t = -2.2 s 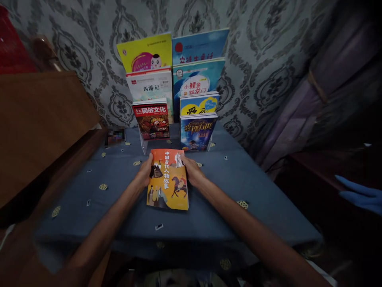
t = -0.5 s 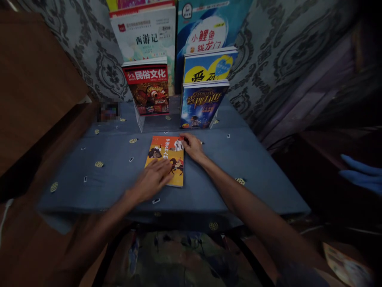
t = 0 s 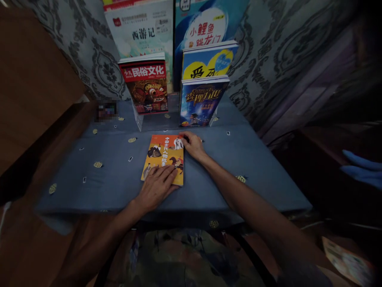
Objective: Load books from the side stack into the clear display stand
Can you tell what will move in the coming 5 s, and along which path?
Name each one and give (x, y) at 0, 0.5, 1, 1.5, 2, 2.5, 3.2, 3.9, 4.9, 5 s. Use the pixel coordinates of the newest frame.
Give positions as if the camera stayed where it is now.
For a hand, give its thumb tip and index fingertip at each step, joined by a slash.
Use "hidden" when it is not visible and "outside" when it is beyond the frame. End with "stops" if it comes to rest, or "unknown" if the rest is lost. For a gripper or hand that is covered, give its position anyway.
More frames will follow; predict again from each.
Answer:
orange and yellow storybook: (164, 158) (165, 157) (165, 156) (165, 157) (155, 161) (155, 160) (155, 162) (162, 155) (160, 145) (156, 147)
left hand: (177, 184)/(178, 172) (181, 183)/(182, 170) (177, 176)/(181, 169) (175, 183)/(174, 172) (168, 171)/(165, 160) (167, 166)/(164, 159) (149, 155)/(144, 149) (145, 146)/(141, 148) (144, 145)/(148, 138) (141, 149)/(144, 139)
right hand: (182, 139)/(176, 135) (183, 138)/(177, 135) (183, 137)/(177, 134) (186, 131)/(182, 134) (177, 136)/(174, 146) (179, 134)/(177, 144) (174, 160)/(173, 165) (166, 155)/(166, 144) (171, 137)/(170, 135) (170, 144)/(169, 142)

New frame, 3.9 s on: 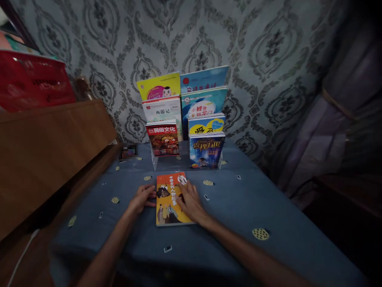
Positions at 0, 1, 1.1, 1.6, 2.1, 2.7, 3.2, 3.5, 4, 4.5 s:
orange and yellow storybook: (173, 196) (172, 186) (169, 187) (169, 214) (167, 168) (166, 155) stops
left hand: (158, 186)/(154, 187) (159, 185)/(162, 179) (156, 188)/(159, 180) (151, 213)/(160, 207) (147, 170)/(152, 164) (150, 154)/(154, 148) (152, 149)/(151, 147) stops
right hand: (177, 197)/(177, 185) (181, 179)/(180, 178) (181, 186)/(179, 184) (180, 219)/(175, 213) (173, 168)/(173, 170) (173, 153)/(171, 147) (177, 151)/(175, 149) (178, 153)/(176, 148) (179, 155)/(177, 145) (180, 155)/(177, 144)

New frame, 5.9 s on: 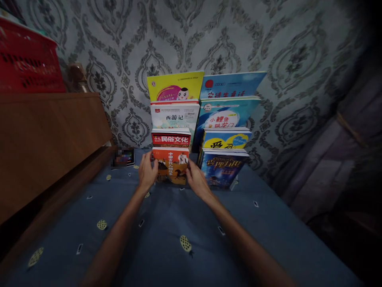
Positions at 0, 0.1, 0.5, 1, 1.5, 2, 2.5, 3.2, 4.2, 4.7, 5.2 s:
black book with orange top band: (124, 159) (124, 159) (124, 159) (124, 159) (124, 158) (125, 157) (124, 167) (133, 208) (169, 257) stops
left hand: (155, 160)/(155, 153) (155, 160)/(155, 151) (154, 158)/(153, 149) (147, 153)/(148, 149) (129, 164)/(130, 161) (129, 165)/(131, 164) (126, 172)/(129, 168) (134, 199)/(133, 189) (166, 234)/(164, 211) (175, 232)/(175, 212) (183, 235)/(192, 218)
right hand: (187, 169)/(184, 157) (188, 169)/(184, 157) (189, 168)/(184, 159) (193, 166)/(188, 152) (152, 210)/(142, 206) (153, 219)/(145, 220) (153, 219)/(145, 219) (159, 221)/(149, 219) (186, 227)/(180, 211) (192, 222)/(182, 209) (193, 219)/(184, 204)

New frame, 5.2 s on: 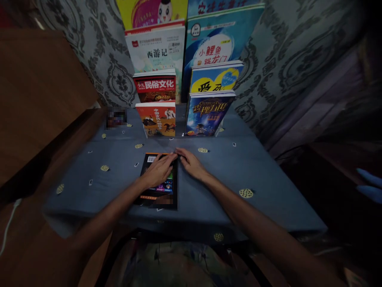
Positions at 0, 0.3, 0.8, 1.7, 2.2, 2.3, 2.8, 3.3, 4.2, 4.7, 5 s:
left hand: (171, 168)/(178, 156) (170, 168)/(181, 159) (159, 162)/(162, 153) (162, 197)/(178, 188) (166, 210)/(178, 201) (166, 209)/(178, 201) (167, 211)/(176, 202) (168, 212)/(174, 202) (148, 173)/(153, 166) stops
right hand: (180, 158)/(173, 149) (180, 158)/(172, 150) (179, 159)/(170, 153) (178, 159)/(170, 154) (178, 159)/(170, 156) (175, 160)/(169, 158) (145, 170)/(137, 166) (147, 173)/(137, 170) (158, 210)/(139, 208) (175, 162)/(164, 157) (175, 162)/(166, 158)

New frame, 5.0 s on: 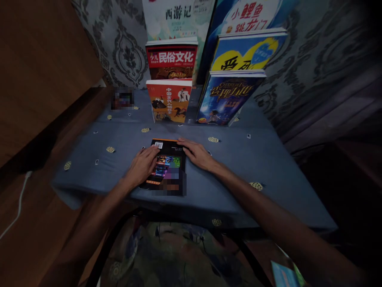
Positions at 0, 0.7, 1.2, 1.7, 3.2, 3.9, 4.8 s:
black book with orange top band: (164, 164) (165, 161) (165, 160) (162, 152) (162, 152) (160, 149) (156, 145)
left hand: (156, 158)/(160, 151) (160, 144)/(166, 141) (174, 164)/(177, 158) (175, 167)/(178, 156) (179, 160)/(179, 159) (181, 156)/(180, 149) (158, 161)/(159, 146)
right hand: (183, 149)/(175, 144) (191, 145)/(185, 142) (190, 147)/(183, 145) (189, 145)/(183, 144) (191, 146)/(184, 144) (190, 145)/(184, 145) (174, 140)/(167, 134)

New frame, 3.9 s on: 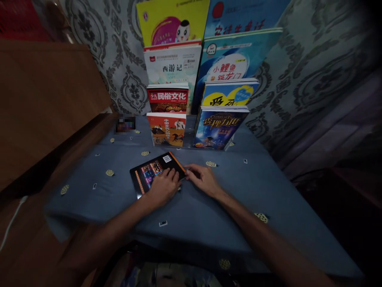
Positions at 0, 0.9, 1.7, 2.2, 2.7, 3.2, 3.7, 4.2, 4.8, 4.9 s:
black book with orange top band: (157, 174) (154, 169) (152, 171) (151, 171) (151, 173) (154, 170) (152, 169) stops
left hand: (178, 181)/(178, 173) (155, 186)/(157, 170) (155, 183)/(157, 180) (154, 183)/(158, 182) (153, 181)/(156, 181) (142, 171)/(143, 165) (140, 163)/(139, 156) (149, 162)/(141, 159) unknown
right hand: (186, 171)/(180, 169) (172, 164)/(165, 157) (167, 184)/(159, 180) (164, 186)/(159, 183) (163, 187)/(161, 189) (163, 185)/(162, 175) (162, 185)/(161, 174) (162, 185)/(161, 176) (160, 160)/(159, 152) (160, 159)/(160, 151)

